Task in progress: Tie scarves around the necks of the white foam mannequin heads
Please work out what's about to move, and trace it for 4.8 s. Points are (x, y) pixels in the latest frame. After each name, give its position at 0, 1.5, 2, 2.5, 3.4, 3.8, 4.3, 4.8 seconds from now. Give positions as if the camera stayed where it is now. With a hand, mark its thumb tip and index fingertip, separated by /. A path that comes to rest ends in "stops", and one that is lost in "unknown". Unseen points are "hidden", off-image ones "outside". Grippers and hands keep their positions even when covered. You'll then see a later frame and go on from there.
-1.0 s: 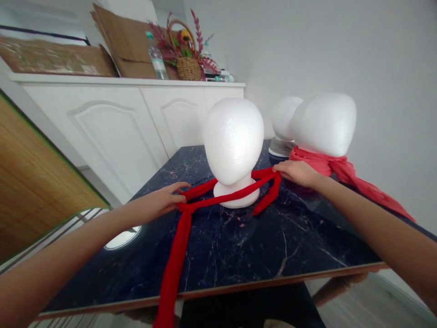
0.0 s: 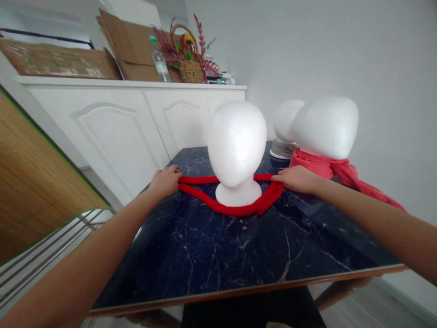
white foam mannequin head: (237, 151) (156, 136) (157, 140) (158, 143) stops
long red scarf: (225, 210) (259, 204) (259, 204) (247, 199) (202, 162) (135, 162) (87, 126) outside
left hand: (178, 181)/(184, 180) (169, 163)/(164, 156) unknown

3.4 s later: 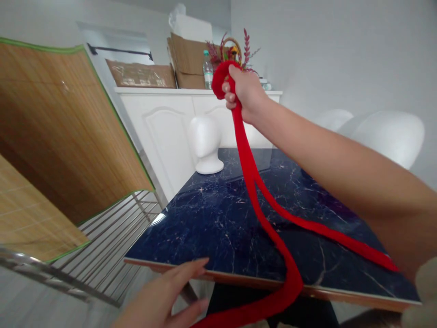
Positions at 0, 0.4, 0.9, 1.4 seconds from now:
long red scarf: (247, 164) (206, 160) (188, 133) (129, 184)
left hand: (211, 284)/(213, 246) (206, 183)/(213, 185) (139, 117)/(180, 124) (86, 153)/(98, 192)
right hand: (230, 67)/(229, 77) outside (163, 15)/(147, 42) (200, 117)/(203, 115)

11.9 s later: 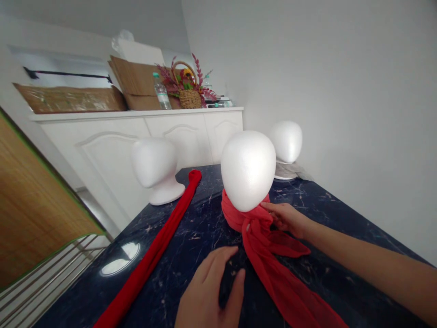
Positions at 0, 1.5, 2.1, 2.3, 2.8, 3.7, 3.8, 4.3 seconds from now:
coral pink sheer scarf: (255, 228) (249, 227) (241, 226) (232, 220) (237, 222) (218, 209) (216, 208) (301, 211)
left hand: (240, 265)/(238, 245) (238, 209)/(231, 213) (235, 216)/(232, 212) (226, 216)/(219, 212) (235, 205)/(227, 202) (207, 208)/(217, 202) (204, 206)/(214, 198) (255, 209)/(241, 189)
right hand: (259, 202)/(272, 216) (261, 206)/(263, 212) (264, 206)/(269, 210) (269, 202)/(274, 207) (269, 214)/(275, 216) (275, 216)/(271, 216) (280, 213)/(275, 212) (292, 205)/(296, 209)

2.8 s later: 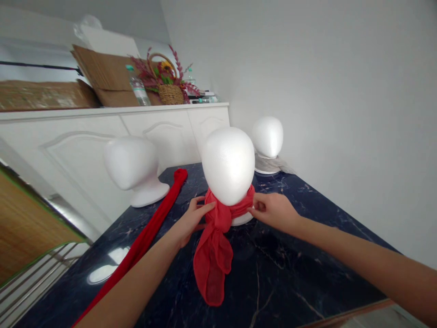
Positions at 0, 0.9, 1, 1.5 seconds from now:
coral pink sheer scarf: (219, 219) (201, 208) (199, 207) (280, 204)
left hand: (216, 203)/(209, 200) (190, 208)/(201, 201) (187, 206)/(198, 197) (235, 205)/(223, 187)
right hand: (250, 209)/(256, 210) (255, 210)/(252, 210) (260, 207)/(256, 206) (272, 199)/(277, 201)

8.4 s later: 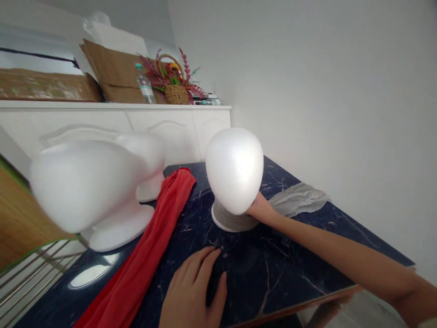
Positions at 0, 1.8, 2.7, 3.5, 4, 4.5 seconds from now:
gray sheer scarf: (280, 204) (258, 232) (255, 241) (236, 251) (208, 234) (233, 229)
left hand: (220, 274)/(220, 252) (233, 243)/(243, 245) (229, 238)/(235, 235) (210, 243)/(219, 244) (177, 239)/(178, 246) (184, 217)/(190, 215)
right hand: (236, 206)/(242, 183) (234, 171)/(234, 168) (256, 224)/(243, 224) (259, 216)/(257, 218) (263, 213)/(257, 218) (279, 203)/(273, 207)

